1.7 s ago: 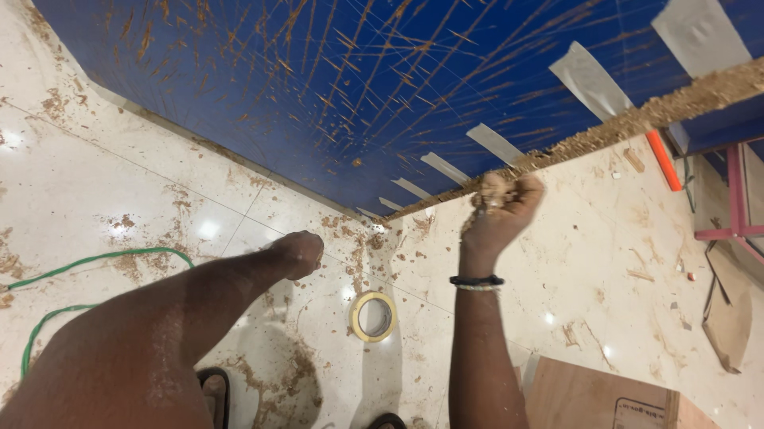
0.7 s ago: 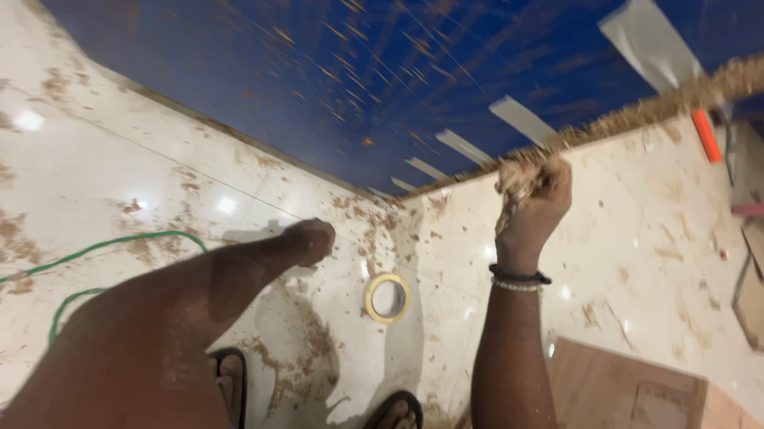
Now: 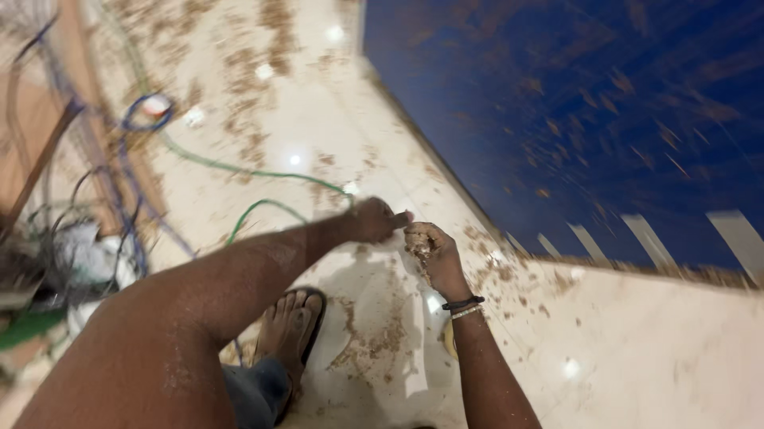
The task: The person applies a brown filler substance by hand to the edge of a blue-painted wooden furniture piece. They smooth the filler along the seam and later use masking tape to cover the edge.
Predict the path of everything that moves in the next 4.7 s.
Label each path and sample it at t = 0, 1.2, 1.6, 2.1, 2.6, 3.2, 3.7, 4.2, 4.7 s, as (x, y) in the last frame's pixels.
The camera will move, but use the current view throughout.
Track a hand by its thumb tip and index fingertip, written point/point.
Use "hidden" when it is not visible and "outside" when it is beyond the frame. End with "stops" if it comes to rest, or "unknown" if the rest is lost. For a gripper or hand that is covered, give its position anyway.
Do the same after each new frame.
lump of brown filler: (418, 240) (393, 219) (399, 221) (400, 219) (403, 221) (403, 223) (442, 250) (390, 175) hidden
black electrical cable: (90, 220) (151, 341) (176, 419) (123, 273) (168, 373) (322, 316) (232, 282) outside outside
blue twisted wire: (131, 191) (207, 294) outside (151, 278) (171, 343) outside outside outside outside
left hand: (404, 216)/(383, 233) (250, 363)/(248, 368) outside (86, 180)/(66, 195) (253, 392)/(241, 393) (320, 240)/(301, 228) (251, 338)/(228, 299) outside outside
right hand: (418, 249)/(410, 233) (380, 216)/(381, 218) (386, 220)/(391, 220) (393, 221)/(392, 221) (398, 226)/(397, 218) (397, 222)/(389, 213) (431, 246)/(426, 235) (379, 178)/(379, 180) (266, 245)/(263, 247)

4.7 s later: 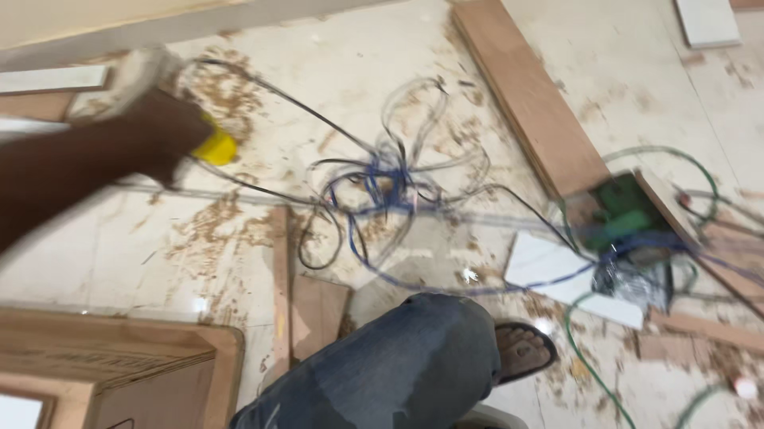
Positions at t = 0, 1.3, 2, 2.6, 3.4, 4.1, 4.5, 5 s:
lump of brown filler: hidden (483, 280) (681, 286) (266, 197) (327, 139) outside outside (322, 157)
black electrical cable: (376, 167) (418, 206) (338, 168) (268, 230) (309, 186) (366, 84) (246, 97) (169, 230)
blue twisted wire: (382, 191) (420, 249) (408, 181) (203, 229) (263, 178) (246, 240) (262, 252) (262, 252)
left hand: (171, 182)/(194, 147) (365, 252)/(364, 257) (171, 88)/(173, 91) (146, 153)/(142, 153) (307, 162)/(314, 156) (293, 266)/(287, 258) (350, 204)/(339, 201) (306, 137)/(328, 169)
right hand: (563, 392)/(561, 386) (482, 282)/(480, 277) (661, 265)/(662, 254) (265, 197)/(252, 191) (309, 140)/(312, 140) outside outside (317, 158)/(306, 135)

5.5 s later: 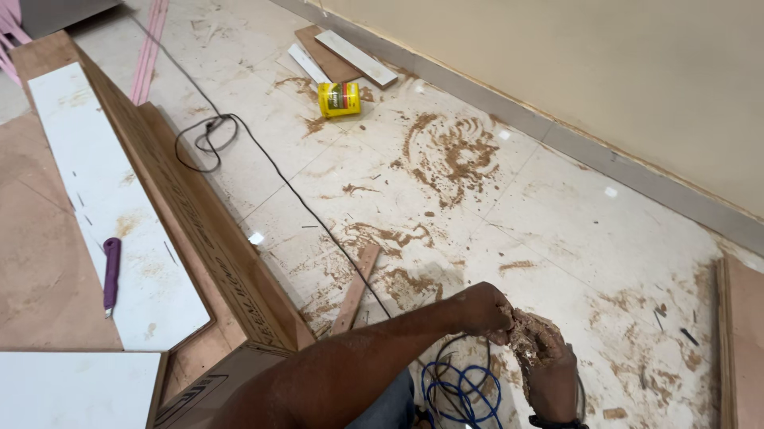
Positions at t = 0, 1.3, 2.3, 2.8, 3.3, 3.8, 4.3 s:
lump of brown filler: (526, 340) outside outside outside outside outside outside
black electrical cable: (346, 256) outside hidden hidden hidden hidden hidden
left hand: (509, 326)/(503, 326) outside outside outside outside outside outside
right hand: (516, 347)/(526, 322) outside outside outside outside unknown

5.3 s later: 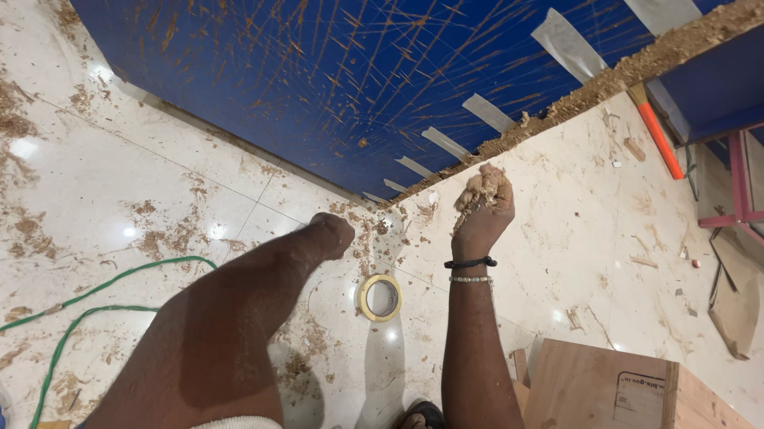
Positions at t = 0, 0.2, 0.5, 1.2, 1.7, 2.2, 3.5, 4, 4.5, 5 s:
lump of brown filler: (482, 188) (477, 202) (489, 193) (448, 188) (465, 175) (524, 180) (442, 222) (455, 269) (425, 237) (406, 224)
left hand: (341, 257)/(337, 243) (334, 259)/(329, 247) (328, 256)/(326, 245) (315, 254)/(313, 243) (322, 252)/(317, 239) (317, 247)/(315, 245) (323, 225)/(323, 202) (284, 262)/(295, 249) (352, 245)/(346, 236) (343, 266)/(338, 260)
right hand: (490, 179)/(481, 172) (512, 183)/(477, 193) (496, 177)/(497, 167) (453, 178)/(463, 175) (466, 165)/(478, 168) (535, 155)/(524, 156) (445, 203)/(435, 199) (452, 250)/(448, 242) (423, 221)/(420, 216) (410, 223)/(410, 213)

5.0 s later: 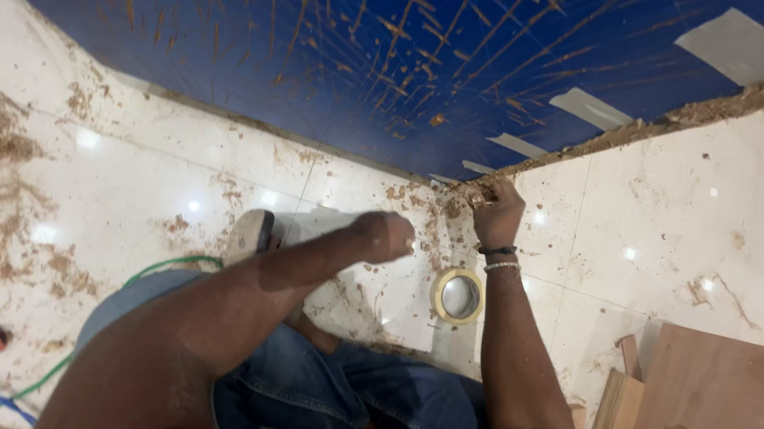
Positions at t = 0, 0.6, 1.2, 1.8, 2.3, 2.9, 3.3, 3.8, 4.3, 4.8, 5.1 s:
lump of brown filler: (480, 194) (473, 196) (489, 194) (421, 224) (478, 208) (484, 194) (511, 182) (480, 193) (518, 182) (429, 221) (455, 210)
left hand: (408, 254)/(401, 244) (403, 277)/(390, 263) (411, 265)/(399, 254) (398, 233)/(390, 217) (404, 229)/(395, 216) (393, 243)/(385, 232) (402, 243)/(394, 231) (401, 249)/(392, 239) (403, 250)/(394, 241) (418, 206)/(404, 222) (424, 204)/(416, 218)
right hand: (483, 193)/(484, 181) (478, 196)/(480, 180) (488, 194)/(482, 183) (416, 230)/(410, 220) (478, 211)/(484, 186) (489, 194)/(489, 181) (520, 173)/(522, 175) (487, 199)/(485, 191) (536, 166)/(535, 176) (426, 219)/(417, 202) (458, 201)/(450, 193)

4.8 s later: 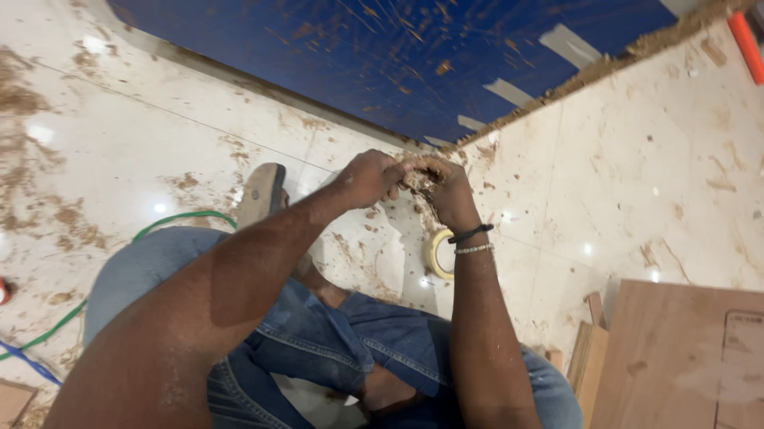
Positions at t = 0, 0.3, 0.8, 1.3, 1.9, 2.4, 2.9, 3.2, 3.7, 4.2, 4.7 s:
lump of brown filler: (420, 181) (442, 174) (457, 165) (477, 154) (458, 163) (471, 158) (501, 143) (558, 151) (488, 168) (501, 150) (492, 150)
left hand: (411, 166)/(397, 184) (416, 164)/(407, 181) (403, 175)/(388, 193) (402, 178)/(386, 196) (406, 180)/(387, 193) (405, 186)/(386, 198) (409, 185)/(391, 198) (410, 184)/(390, 191) (400, 195)/(381, 199) (403, 196)/(383, 201) (396, 199)/(379, 199)
right hand: (418, 180)/(409, 164) (444, 166)/(437, 159) (462, 175)/(463, 158) (474, 148)/(482, 146) (459, 172)/(464, 155) (478, 160)/(477, 154) (502, 133)/(509, 135) (559, 139)/(569, 130) (496, 153)/(491, 149) (498, 134)/(508, 132) (493, 140)/(496, 139)

